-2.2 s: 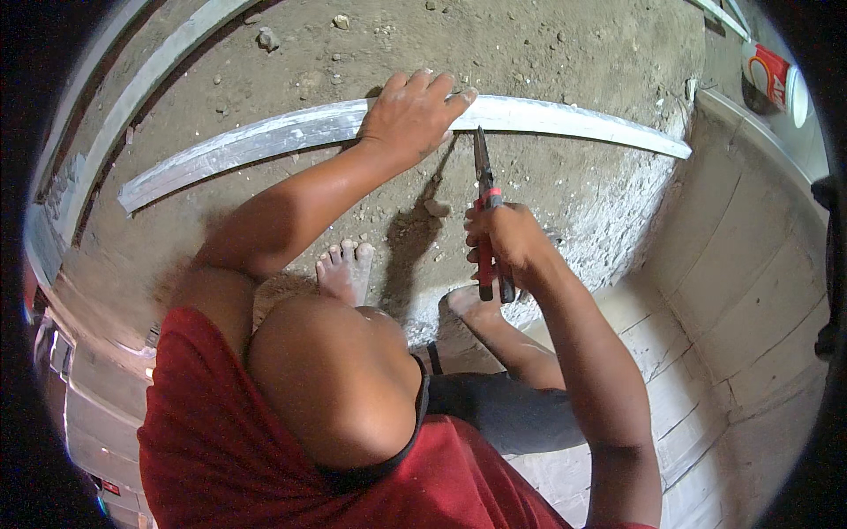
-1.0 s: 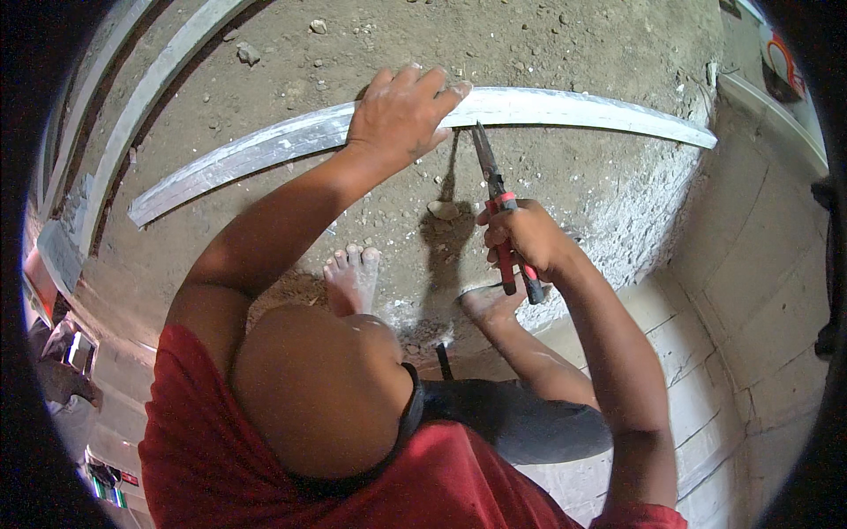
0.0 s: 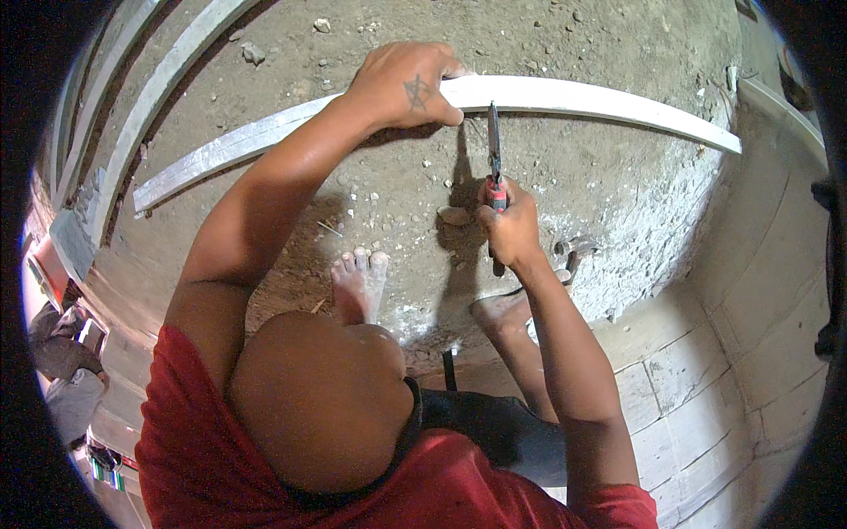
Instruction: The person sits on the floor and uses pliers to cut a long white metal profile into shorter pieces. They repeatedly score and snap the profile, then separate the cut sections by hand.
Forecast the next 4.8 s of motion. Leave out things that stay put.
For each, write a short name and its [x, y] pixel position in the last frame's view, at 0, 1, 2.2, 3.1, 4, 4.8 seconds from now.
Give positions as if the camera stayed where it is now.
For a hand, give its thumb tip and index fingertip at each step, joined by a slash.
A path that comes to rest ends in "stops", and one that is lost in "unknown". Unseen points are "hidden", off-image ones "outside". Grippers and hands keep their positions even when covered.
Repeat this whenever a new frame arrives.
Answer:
long white metal profile: [482, 93] [477, 99] [487, 113] [485, 113] [476, 104] [479, 122]
red and black handled snips: [496, 192] [500, 198] [520, 221] [513, 229] [513, 260] [516, 243]
left hand: [447, 115]/[457, 76] [446, 137]/[451, 94] [455, 158]/[455, 131] [440, 146]/[445, 104] [437, 148]/[442, 101] [422, 143]/[438, 108]
right hand: [485, 210]/[488, 205] [481, 220]/[489, 208] [505, 247]/[500, 214] [498, 251]/[500, 241] [491, 288]/[492, 252] [502, 276]/[486, 253]

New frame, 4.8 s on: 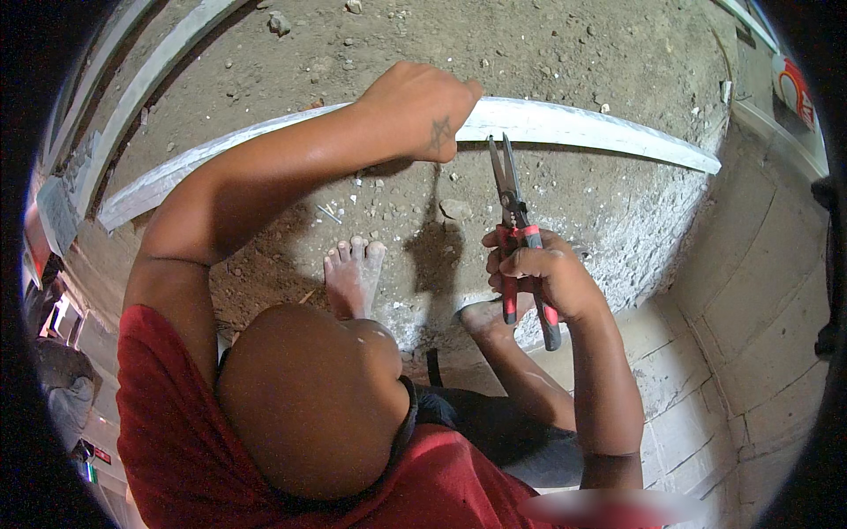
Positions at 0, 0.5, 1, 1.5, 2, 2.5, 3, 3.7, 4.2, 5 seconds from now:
long white metal profile: [492, 118] [491, 114] [491, 112] [485, 125] [486, 117] [477, 120] [496, 103] [489, 100] stops
red and black handled snips: [521, 237] [528, 223] [526, 226] [519, 245] [525, 253] [507, 266] [538, 243] [535, 219] [540, 213] [544, 205]
left hand: [435, 133]/[454, 101] [436, 131]/[455, 97] [439, 133]/[453, 104] [437, 158]/[460, 152] [432, 151]/[455, 127] [441, 156]/[457, 134] [432, 132]/[478, 83] [431, 121]/[475, 80] [432, 118]/[480, 77] [437, 120]/[471, 82]
right hand: [507, 267]/[490, 246] [513, 256]/[507, 242] [517, 258]/[502, 242] [507, 283]/[491, 247] [496, 273]/[494, 265] [506, 320]/[476, 260] [526, 285]/[503, 248] [531, 252]/[501, 232] [533, 244]/[510, 224] [534, 219]/[521, 223]

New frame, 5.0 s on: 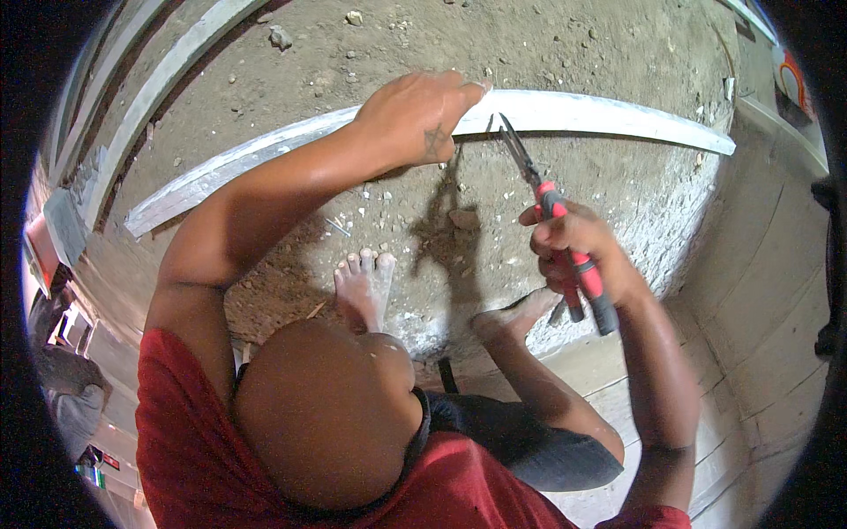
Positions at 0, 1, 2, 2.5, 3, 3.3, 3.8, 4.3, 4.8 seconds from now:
red and black handled snips: [552, 214] [542, 205] [522, 218] [532, 216] [520, 214] [513, 206] [520, 213] [522, 214] [544, 200]
left hand: [442, 131]/[475, 91] [445, 128]/[455, 96] stops
right hand: [542, 230]/[529, 233] [529, 211]/[520, 218] [507, 221]/[514, 233] [521, 220]/[523, 226] [511, 218]/[511, 221] [500, 211]/[505, 210] [504, 210]/[502, 193] [510, 236]/[508, 216] [542, 213]/[540, 213]

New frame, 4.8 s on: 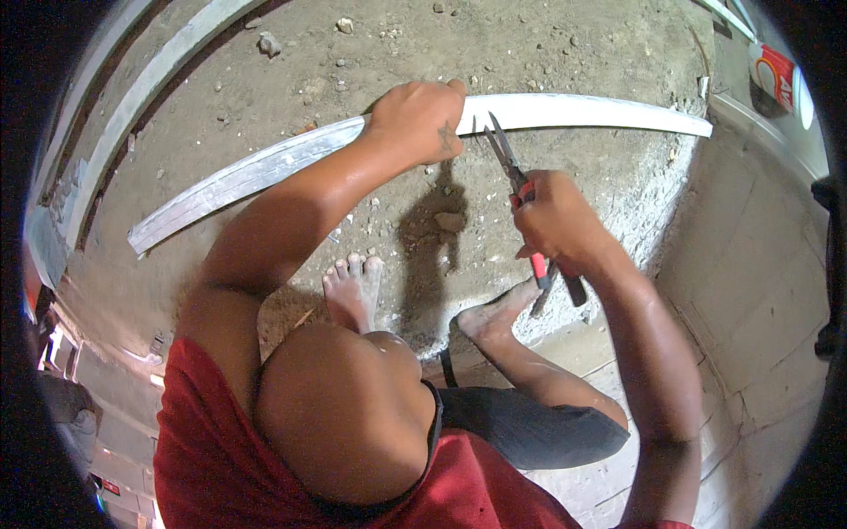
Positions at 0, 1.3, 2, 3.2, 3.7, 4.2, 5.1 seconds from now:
red and black handled snips: [527, 201] [514, 204] [515, 194] [492, 200] [498, 204] [495, 204] [528, 197]
left hand: [441, 134]/[442, 106] [460, 145]/[467, 99] [445, 146]/[459, 98] [441, 144]/[458, 97] [439, 143]/[455, 97] [443, 144]/[459, 96] [446, 141]/[461, 99]
right hand: [525, 213]/[523, 213] [517, 243]/[522, 231] [514, 220]/[507, 231] [501, 237]/[493, 192] [503, 237]/[500, 216] [487, 225]/[501, 225] [520, 221]/[528, 230]

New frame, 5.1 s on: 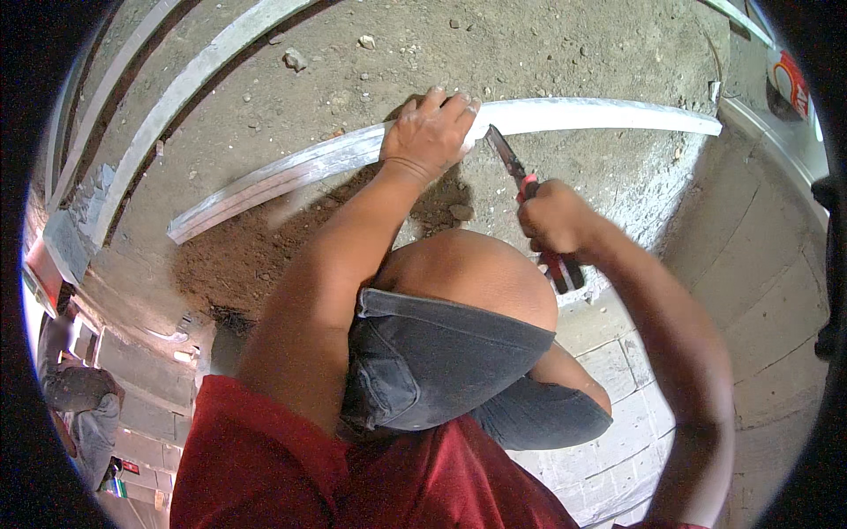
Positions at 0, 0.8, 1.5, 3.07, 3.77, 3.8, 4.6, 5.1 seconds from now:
red and black handled snips: [532, 198] [517, 200] [536, 196] [526, 186] [511, 191] [510, 191] [524, 184] [520, 188]
right hand: [524, 220]/[530, 227] [515, 218]/[516, 204] [527, 219]/[531, 223] [514, 209]/[515, 208] [498, 207]/[496, 193] [498, 206]/[496, 193] [512, 208]/[512, 212] [508, 210]/[509, 209]

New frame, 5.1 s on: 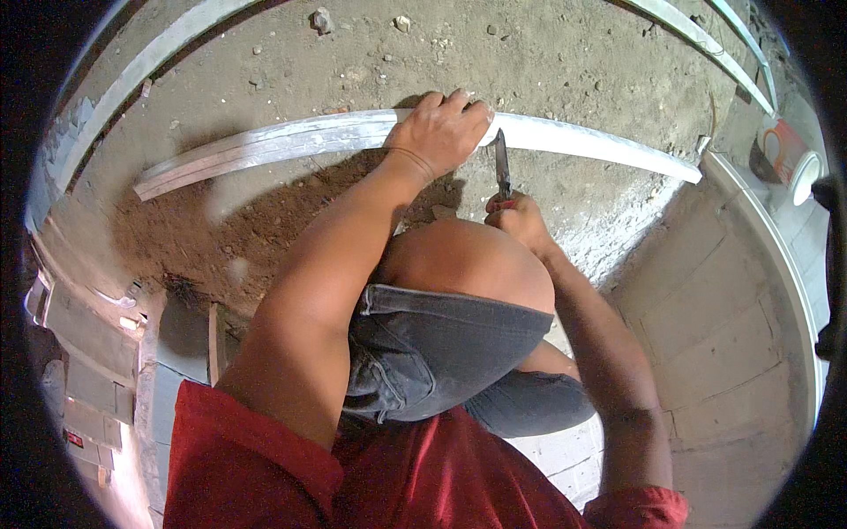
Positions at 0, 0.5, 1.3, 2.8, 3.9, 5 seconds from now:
long white metal profile: [500, 128] [501, 129] [501, 131] [469, 134] [444, 160] [428, 159]
red and black handled snips: [506, 200] [496, 198] [510, 193] [473, 203] [462, 233] [452, 219]
left hand: [473, 134]/[488, 114] [472, 138]/[489, 114] [473, 135]/[486, 115] [431, 153]/[442, 118] [404, 185]/[409, 163] [390, 180]/[394, 155]
right hand: [490, 219]/[491, 218] [487, 213]/[482, 211] [496, 212]/[489, 203] [455, 211]/[463, 199] [452, 239]/[450, 231] [440, 227]/[441, 220]

